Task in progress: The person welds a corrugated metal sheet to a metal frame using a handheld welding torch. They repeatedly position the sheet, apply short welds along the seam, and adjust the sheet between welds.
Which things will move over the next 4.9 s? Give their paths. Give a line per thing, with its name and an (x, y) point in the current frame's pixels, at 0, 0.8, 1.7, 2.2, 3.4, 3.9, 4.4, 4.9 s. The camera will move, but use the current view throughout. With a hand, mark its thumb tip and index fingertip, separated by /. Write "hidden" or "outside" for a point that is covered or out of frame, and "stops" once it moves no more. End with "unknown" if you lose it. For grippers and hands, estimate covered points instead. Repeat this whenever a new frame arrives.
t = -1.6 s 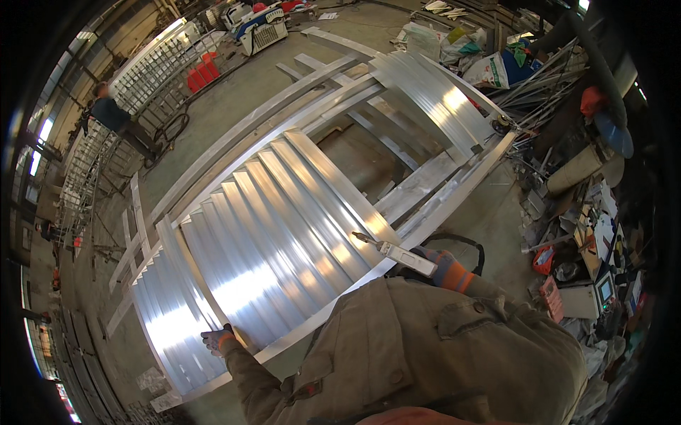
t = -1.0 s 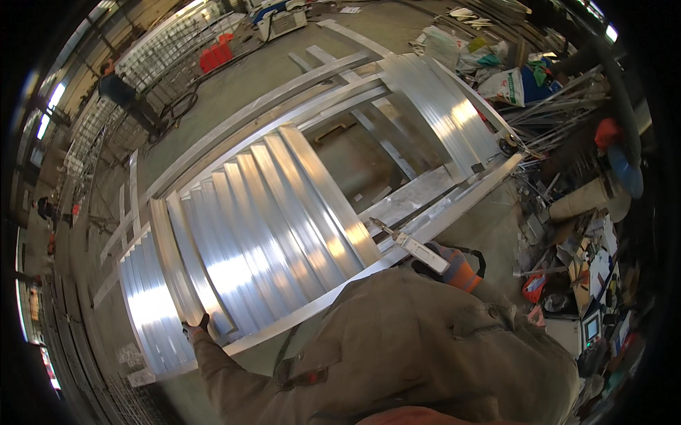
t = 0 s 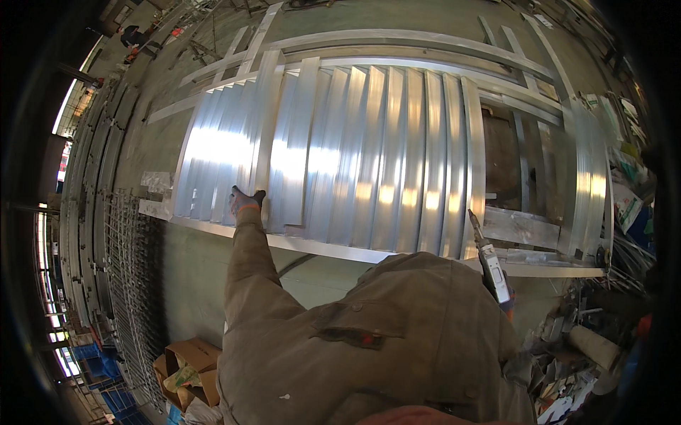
handheld laser welding torch: (493, 270) (528, 264) (513, 269) (551, 251) (567, 252) (565, 250) (565, 251) (573, 241)
stack of aluminium slats: (262, 125) (416, 162) stops
aluminium slat: (299, 139) (299, 139) (299, 134) (349, 110) (497, 171) (493, 171) (486, 168) (493, 188)
left hand: (262, 193)/(234, 188) (414, 232)/(403, 225) (302, 188)/(283, 184) (357, 191)/(342, 189) (483, 223)/(471, 223) (480, 223)/(466, 221) (472, 222)/(458, 223) (480, 228)/(466, 230)
right hand: (507, 291)/(517, 281) (545, 296)/(553, 286) (516, 273)/(525, 263) (545, 263)/(549, 252) (560, 263)/(567, 252) (560, 260)/(565, 251) (559, 262)/(565, 250) (569, 251)/(569, 239)

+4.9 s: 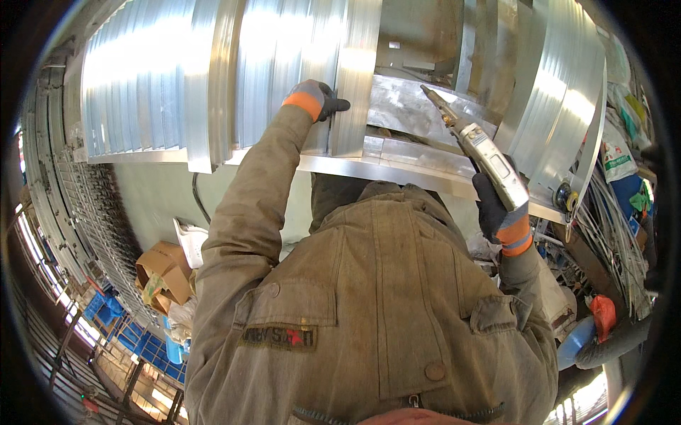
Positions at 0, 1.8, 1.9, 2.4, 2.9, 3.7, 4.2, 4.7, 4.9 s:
handheld laser welding torch: (490, 163) (398, 121) (398, 121) (395, 124) hidden hidden hidden hidden hidden
aluminium slat: (360, 51) (352, 70) stops
left hand: (346, 106)/(330, 107) (343, 116)/(325, 116) stops
right hand: (476, 178)/(482, 156) (410, 145)/(393, 130) stops

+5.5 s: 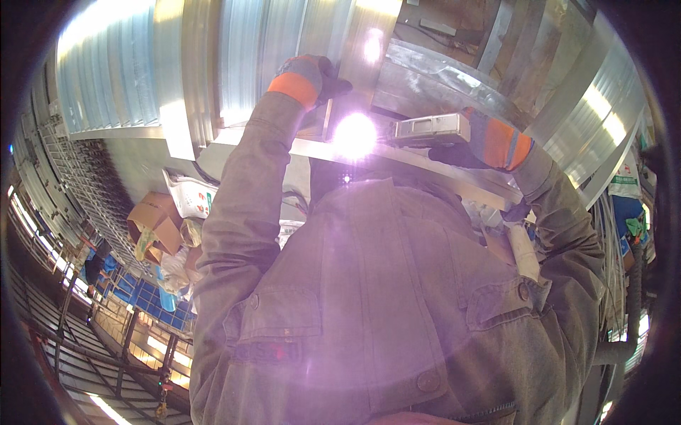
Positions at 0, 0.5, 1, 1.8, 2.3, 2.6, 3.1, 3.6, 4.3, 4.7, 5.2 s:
handheld laser welding torch: hidden (452, 148) (454, 196) (487, 196) (502, 192) (501, 194) (500, 192) (499, 193) (542, 162) (496, 134) (463, 138)
aluminium slat: (367, 45) (381, 39) stops
aluminium slat: hidden (183, 21) outside (417, 13) (422, 11) (421, 11) (422, 10) (409, 24) (406, 42) stops
left hand: (345, 89)/(322, 87) (242, 76)/(218, 71) (200, 99)/(166, 91) (374, 101)/(355, 84) (387, 95)/(369, 81) (389, 93)/(368, 79) (391, 91)/(372, 77) (385, 88)/(362, 74) (386, 96)/(360, 84) stops

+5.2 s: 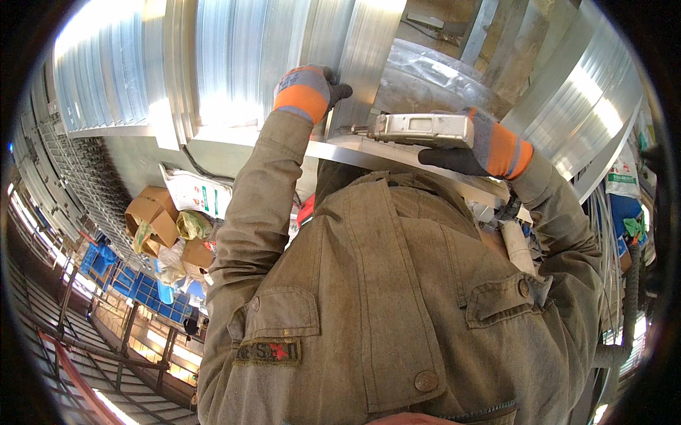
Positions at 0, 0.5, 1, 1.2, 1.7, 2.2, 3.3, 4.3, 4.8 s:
handheld laser welding torch: (420, 129) (405, 133) (402, 133) (402, 134) (404, 134) (411, 132) (421, 133) (455, 168) (458, 191)
aluminium slat: (368, 38) (368, 40) (368, 40) (367, 40) (368, 42) (369, 42) (371, 42) (390, 9) (390, 9)
aluminium slat: hidden hidden hidden hidden hidden hidden hidden (167, 15) outside
left hand: (347, 90)/(329, 82) (347, 90)/(329, 80) (348, 90)/(327, 79) (348, 91)/(329, 83) (349, 92)/(330, 91) (348, 89)/(328, 89) (339, 85)/(319, 79) (164, 83)/(151, 82) (246, 75)/(235, 71)
right hand: (427, 157)/(413, 132) (415, 160)/(402, 136) (413, 163)/(401, 138) (412, 163)/(399, 139) (435, 146)/(431, 127) (429, 150)/(427, 132) (434, 160)/(429, 137) (454, 189)/(465, 167) (452, 209)/(465, 193)

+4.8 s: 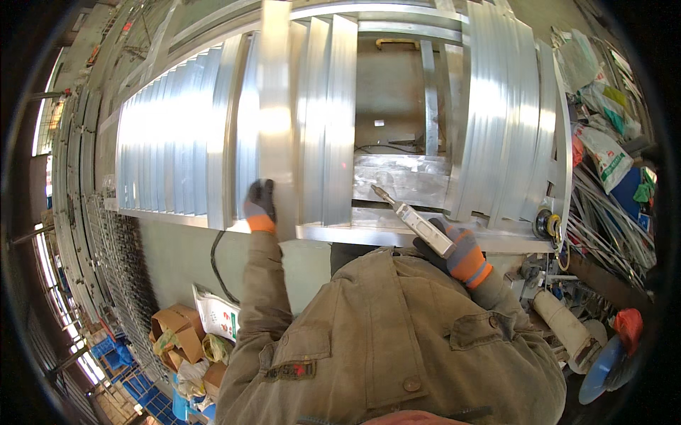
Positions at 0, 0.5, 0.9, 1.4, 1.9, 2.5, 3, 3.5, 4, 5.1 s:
handheld laser welding torch: (422, 228) (434, 228) (434, 227) (435, 225) (435, 225) (436, 225) (436, 225) (445, 221) (460, 185) (403, 203)
aluminium slat: (276, 117) (362, 129) (365, 123) (365, 123) (367, 122) (369, 125) (369, 126) (370, 137) (368, 147) (367, 156)
left hand: (269, 180)/(263, 180) (354, 182)/(343, 180) (357, 172)/(345, 171) (357, 170)/(348, 169) (361, 169)/(350, 168) (362, 169)/(352, 169) (363, 169)/(353, 168) (367, 172)/(355, 172) (363, 178)/(347, 175) (361, 180)/(346, 180)
right hand: (423, 245)/(429, 228) (438, 245)/(442, 229) (428, 242)/(443, 232) (430, 241)/(439, 224) (432, 241)/(440, 225) (436, 242)/(443, 227) (436, 242)/(441, 227) (440, 237)/(443, 219) (458, 209)/(449, 184) (413, 217)/(401, 208)

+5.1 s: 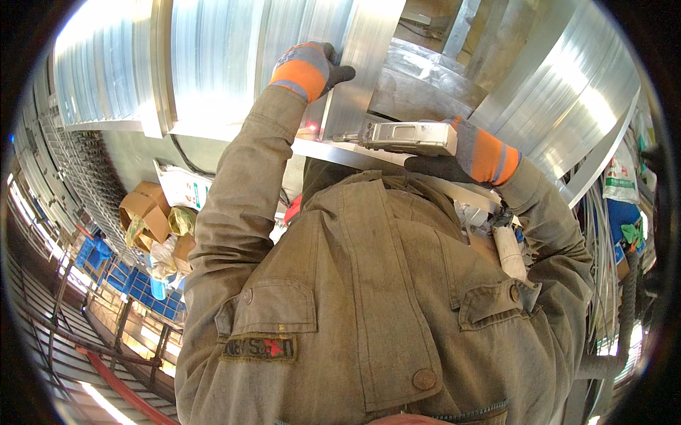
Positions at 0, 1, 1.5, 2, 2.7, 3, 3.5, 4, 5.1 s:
handheld laser welding torch: (406, 137) (399, 138) (402, 137) (406, 136) (414, 136) (416, 136) (421, 136) (453, 188) (450, 205)
stack of aluminium slats: (153, 47) (153, 47) (153, 47) (153, 47) (153, 47) (153, 47) (153, 47) (153, 47) (223, 11)
aluminium slat: (366, 40) (365, 39) (367, 40) (367, 41) (367, 41) (368, 40) (370, 38) (388, 4) (388, 4)
left hand: (350, 72)/(327, 67) (351, 71)/(325, 64) (350, 70)/(327, 68) (351, 73)/(326, 71) (349, 71)/(324, 69) (350, 71)/(324, 68) (349, 65)/(325, 64) (153, 76)/(130, 81) (256, 110)/(225, 105)
right hand: (415, 165)/(401, 141) (418, 162)/(409, 141) (429, 156)/(423, 138) (433, 150)/(428, 137) (424, 160)/(416, 143) (431, 161)/(419, 142) (434, 161)/(424, 141) (444, 206)/(450, 183) (450, 224)/(457, 206)

